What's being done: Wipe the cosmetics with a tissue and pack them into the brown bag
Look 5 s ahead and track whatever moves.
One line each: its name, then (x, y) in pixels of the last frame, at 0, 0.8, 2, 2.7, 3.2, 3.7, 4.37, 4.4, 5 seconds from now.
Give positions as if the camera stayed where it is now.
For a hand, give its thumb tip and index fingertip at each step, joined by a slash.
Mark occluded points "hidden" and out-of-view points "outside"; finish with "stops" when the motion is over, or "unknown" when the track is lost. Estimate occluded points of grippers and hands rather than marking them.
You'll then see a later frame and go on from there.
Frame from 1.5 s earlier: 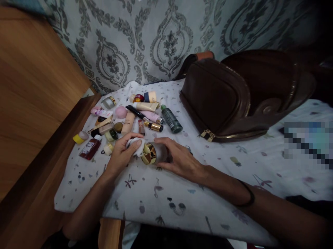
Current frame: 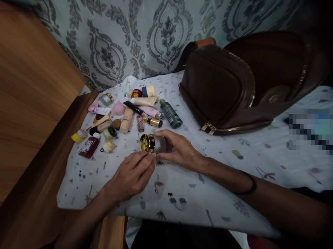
frosted glass jar with gold lid: (153, 144) (152, 148) (156, 142) (158, 143) (156, 145) (155, 145) (160, 145) (161, 145) (157, 144)
white tissue: hidden (135, 141) (143, 157) (147, 147) (137, 141) (137, 150) (155, 152) (154, 151) (139, 144)
left hand: (151, 168)/(159, 162) (144, 134)/(144, 136) (149, 154)/(142, 154) (149, 144)/(150, 142) (138, 137)/(145, 133) (138, 147)/(144, 142) (149, 150)/(161, 142) (150, 148)/(161, 141) (142, 140)/(145, 139)

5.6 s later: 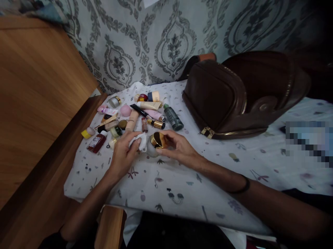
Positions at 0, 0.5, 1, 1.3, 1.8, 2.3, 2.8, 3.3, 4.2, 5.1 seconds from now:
white tissue: (140, 142) (149, 143) (147, 143) (152, 141) (143, 147) (154, 141) (147, 146) (150, 147) (148, 147) (157, 143)
left hand: (140, 139)/(145, 135) (151, 153)/(154, 133) (146, 143)/(153, 135) (145, 144)/(156, 142) (136, 151)/(147, 148) (146, 146)/(160, 142) (139, 150)/(151, 147) (140, 152)/(154, 149) (139, 152)/(152, 147) (148, 148)/(163, 144)
right hand: (155, 150)/(155, 137) (157, 151)/(155, 134) (159, 149)/(156, 133) (159, 147)/(156, 133) (162, 143)/(154, 130) (163, 143)/(153, 131) (162, 143)/(155, 130) (162, 143)/(156, 130) (162, 143)/(156, 132) (163, 139)/(161, 136)

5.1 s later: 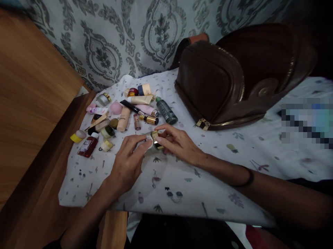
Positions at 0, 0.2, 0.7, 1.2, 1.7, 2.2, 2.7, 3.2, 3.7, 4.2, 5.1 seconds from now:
frosted glass jar with gold lid: (153, 141) (152, 140) (155, 138) (155, 133) (156, 144) (159, 141) (156, 135) (160, 143) (158, 140) stops
white tissue: (149, 143) (151, 147) (150, 139) (152, 144) (152, 138) (154, 136) (154, 147) (157, 134) (159, 143) (162, 152) (141, 143)
left hand: (140, 149)/(154, 143) (142, 153)/(156, 147) (141, 145)/(155, 139) (143, 150)/(157, 146) (142, 145)/(156, 138) (146, 145)/(160, 140) (144, 154)/(159, 148) (148, 140)/(161, 134) (149, 152)/(160, 145) (158, 164)/(166, 156) (142, 142)/(145, 137)
right hand: (155, 138)/(153, 133) (155, 137)/(154, 134) (157, 137)/(156, 133) (155, 137)/(156, 128) (158, 131)/(160, 140) (161, 133)/(150, 131) (156, 139)/(153, 124) (161, 130)/(157, 136) (160, 134)/(154, 132) (159, 132)/(153, 129) (160, 131)/(154, 129)

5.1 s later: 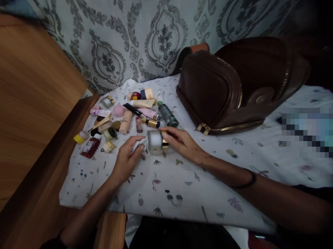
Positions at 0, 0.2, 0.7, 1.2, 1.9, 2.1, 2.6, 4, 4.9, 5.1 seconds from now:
frosted glass jar with gold lid: (158, 141) (158, 141) (157, 141) (175, 136) (218, 73) (209, 77) (205, 77) hidden hidden hidden
frosted glass jar with gold lid: (107, 102) (107, 102) (107, 102) (107, 102) (107, 102) (107, 102) (107, 102) (107, 102) (107, 92) (126, 107)
white tissue: (142, 145) (145, 146) (139, 144) (148, 145) (161, 133) (160, 135) (158, 135) (101, 110) hidden hidden
left hand: (143, 145)/(146, 139) (143, 147)/(149, 140) (141, 140)/(142, 137) (152, 139)/(148, 130) (171, 127)/(161, 124) (166, 130)/(157, 127) (161, 131)/(156, 128) (105, 105)/(107, 102) (114, 95)/(106, 95) (133, 108)/(127, 104)
right hand: (161, 134)/(155, 132) (160, 134)/(155, 132) (163, 133)/(155, 130) (182, 134)/(169, 120) (221, 77)/(219, 76) (208, 84)/(209, 79) (204, 82)/(205, 76) (169, 136)/(163, 137) (169, 135)/(165, 137) (167, 139)/(161, 131)

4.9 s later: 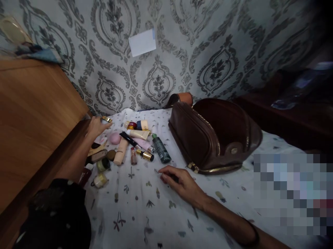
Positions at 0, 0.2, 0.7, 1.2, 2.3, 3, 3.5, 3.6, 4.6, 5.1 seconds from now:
frosted glass jar with gold lid: (106, 121) (122, 141) (151, 199) (153, 197) (151, 195) (152, 193) (156, 196) stops
white tissue: hidden hidden (134, 205) (146, 187) (135, 212) (172, 210) (155, 192) (155, 192) (140, 182) (137, 201)
left hand: (112, 124)/(104, 122) (129, 143)/(123, 136) (141, 212)/(137, 181) (145, 197)/(152, 184) (141, 210)/(140, 200) (177, 229)/(173, 227) (153, 181)/(156, 182) (154, 185)/(153, 183) (139, 178)/(133, 188) (137, 209)/(136, 217)
right hand: (162, 174)/(158, 174) (159, 180)/(154, 169) (150, 214)/(146, 182) (151, 214)/(145, 183) (152, 212)/(147, 180) (160, 205)/(153, 166) (153, 211)/(156, 161) (153, 211)/(156, 161) (153, 211)/(147, 177) (152, 213)/(148, 182)

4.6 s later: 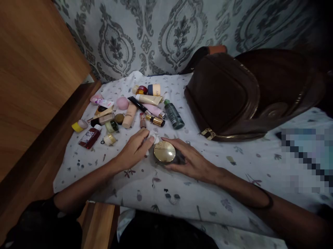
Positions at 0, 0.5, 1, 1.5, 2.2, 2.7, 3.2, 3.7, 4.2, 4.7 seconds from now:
frosted glass jar with gold lid: (166, 153) (165, 153) (174, 156) (165, 153) (164, 157) (172, 151) (175, 155) (171, 151) (170, 146) (172, 144)
white tissue: (153, 140) (150, 155) (175, 147) (148, 150) (154, 150) (164, 153) (159, 145) (160, 141) (162, 143) (163, 141)
left hand: (153, 136)/(146, 145) (150, 161)/(148, 168) (170, 153)/(171, 153) (149, 156)/(149, 161) (153, 158)/(153, 162) (155, 160)/(159, 160) (158, 151)/(158, 156) (164, 161)/(162, 148) (161, 155)/(163, 147) (163, 154)/(164, 146)
right hand: (164, 165)/(159, 138) (163, 167)/(160, 142) (162, 165)/(162, 151) (162, 168)/(159, 142) (168, 162)/(162, 144) (175, 155)/(167, 141) (184, 166)/(168, 139) (178, 165)/(168, 138) (176, 156)/(170, 138) (175, 156)/(170, 132)

